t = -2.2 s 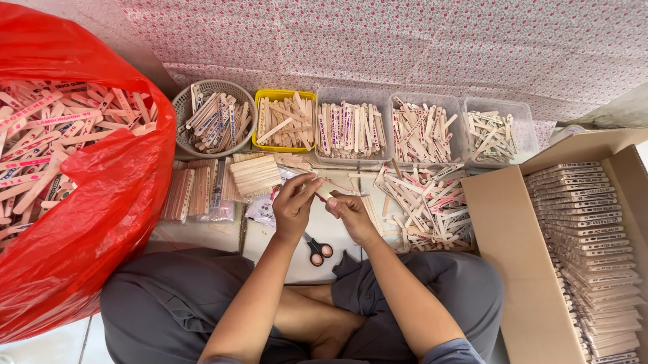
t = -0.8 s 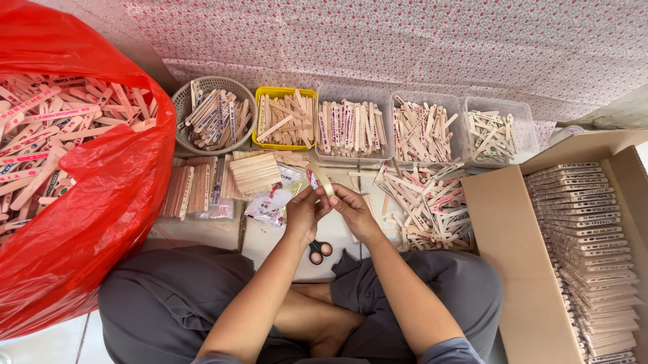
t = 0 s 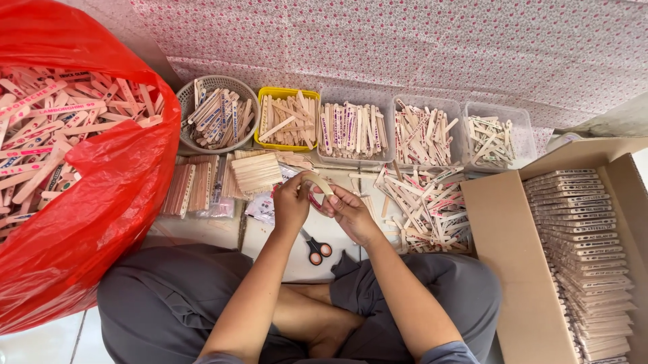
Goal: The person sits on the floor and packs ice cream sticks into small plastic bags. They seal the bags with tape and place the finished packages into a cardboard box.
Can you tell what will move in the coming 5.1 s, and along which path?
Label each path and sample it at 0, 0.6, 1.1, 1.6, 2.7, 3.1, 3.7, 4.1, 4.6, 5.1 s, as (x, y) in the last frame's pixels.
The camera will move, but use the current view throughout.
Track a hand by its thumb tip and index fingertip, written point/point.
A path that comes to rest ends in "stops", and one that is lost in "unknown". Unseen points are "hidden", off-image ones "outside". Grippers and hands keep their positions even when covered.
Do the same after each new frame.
roll of clear tape: (315, 189) (321, 189) (322, 193) (324, 197) (328, 194) (316, 188) (320, 185) stops
left hand: (308, 181)/(309, 172) (307, 180)/(314, 171) (310, 181)/(320, 174) (310, 179)/(320, 172) (320, 188)/(330, 174) (306, 183)/(313, 183) (313, 184)/(318, 181) (314, 182)/(317, 169) (315, 178)/(318, 168) (318, 180)/(323, 168)
right hand: (331, 195)/(319, 192) (334, 199)/(332, 211) (334, 203)/(335, 219) (338, 214)/(334, 220) (337, 187)/(333, 203) (330, 196)/(316, 194) (335, 196)/(324, 202) (337, 196)/(329, 209) (335, 202)/(324, 200) (336, 193)/(329, 204)

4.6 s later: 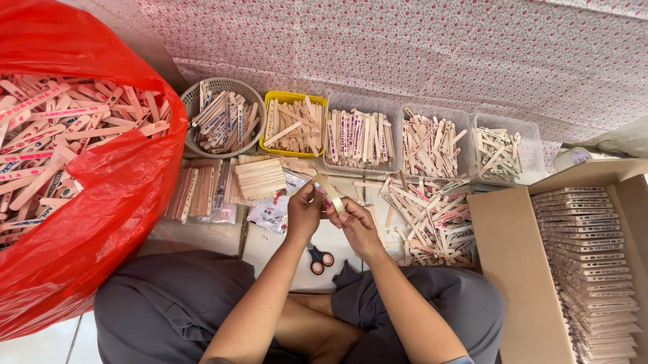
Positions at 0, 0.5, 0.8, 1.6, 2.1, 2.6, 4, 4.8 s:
roll of clear tape: (328, 195) (328, 195) (329, 196) (336, 181) (335, 180) (335, 179) (334, 187) (337, 186)
left hand: (320, 188)/(323, 177) (323, 189)/(329, 177) (325, 194)/(327, 172) (347, 206)/(344, 195) (348, 206)/(345, 194) (348, 206)/(345, 194) (346, 210)/(344, 202) (347, 210)/(347, 200)
right hand: (340, 214)/(329, 212) (341, 204)/(334, 216) (343, 211)/(334, 213) (355, 193)/(368, 176) (354, 197)/(366, 177) (354, 198)/(368, 178) (352, 203)/(363, 184) (351, 203)/(365, 188)

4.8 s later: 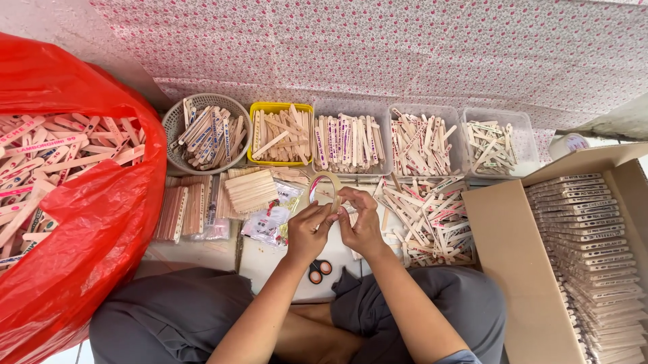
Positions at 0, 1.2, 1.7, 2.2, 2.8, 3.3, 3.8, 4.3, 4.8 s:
roll of clear tape: (325, 192) (329, 194) (326, 200) (321, 214) (318, 235) (298, 220) (297, 219) (301, 232) (303, 233)
black and orange scissors: (316, 266) (316, 266) (316, 266) (316, 266) (316, 266) (306, 260) (342, 227) stops
left hand: (338, 215)/(337, 205) (338, 215)/(336, 206) (341, 219)/(338, 210) (341, 222)/(331, 201) (336, 221)/(326, 208) (300, 207)/(292, 186) (297, 202)/(295, 190) (310, 222)/(310, 194) (310, 221)/(311, 194)
right hand: (340, 208)/(353, 192) (345, 199)/(345, 187) (346, 196)/(347, 198) (342, 208)/(341, 202) (337, 200)/(338, 187) (314, 273)/(321, 263) (348, 240)/(348, 226) (359, 240)/(348, 221) (358, 237)/(347, 219)

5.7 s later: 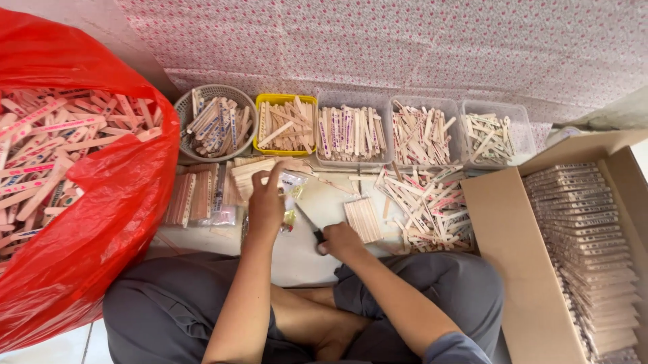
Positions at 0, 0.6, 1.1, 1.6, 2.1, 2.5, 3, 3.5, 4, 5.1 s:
small plastic bag of ice cream sticks: (363, 220) (351, 215) (340, 194) (342, 191) (340, 192) (341, 189) stops
left hand: (283, 197)/(282, 163) (337, 210)/(321, 182) (325, 192)/(327, 181) (329, 193)/(326, 180) (330, 192)/(318, 173) (328, 190)/(327, 172) (322, 185)/(329, 179) (328, 186)/(320, 169) (335, 191)/(330, 167) (333, 193)/(331, 178)
right hand: (320, 248)/(326, 243) (358, 201)/(363, 194) (348, 190)/(349, 183) (352, 189)/(349, 185) (349, 188)/(348, 182) (348, 187)/(347, 185) (349, 184)/(354, 179) (339, 185)/(340, 183) (336, 191)/(337, 175) (336, 185)/(338, 196)

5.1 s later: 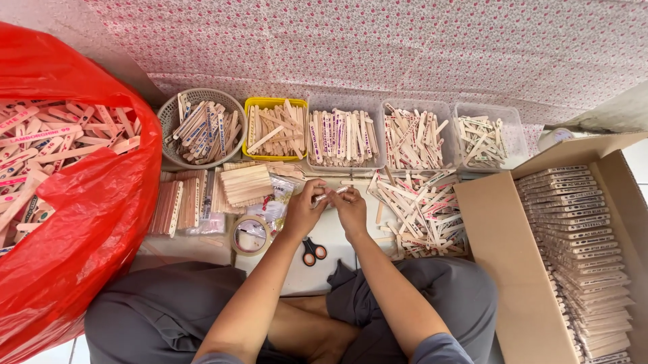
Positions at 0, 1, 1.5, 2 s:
small plastic bag of ice cream sticks: (332, 195) (324, 197) (320, 200) (297, 213)
left hand: (326, 200)/(324, 185) (318, 202)/(327, 190) (317, 201)/(318, 193) (294, 208)/(290, 203)
right hand: (330, 192)/(332, 203) (325, 200)/(336, 202) (321, 206)/(329, 194) (308, 216)/(310, 211)

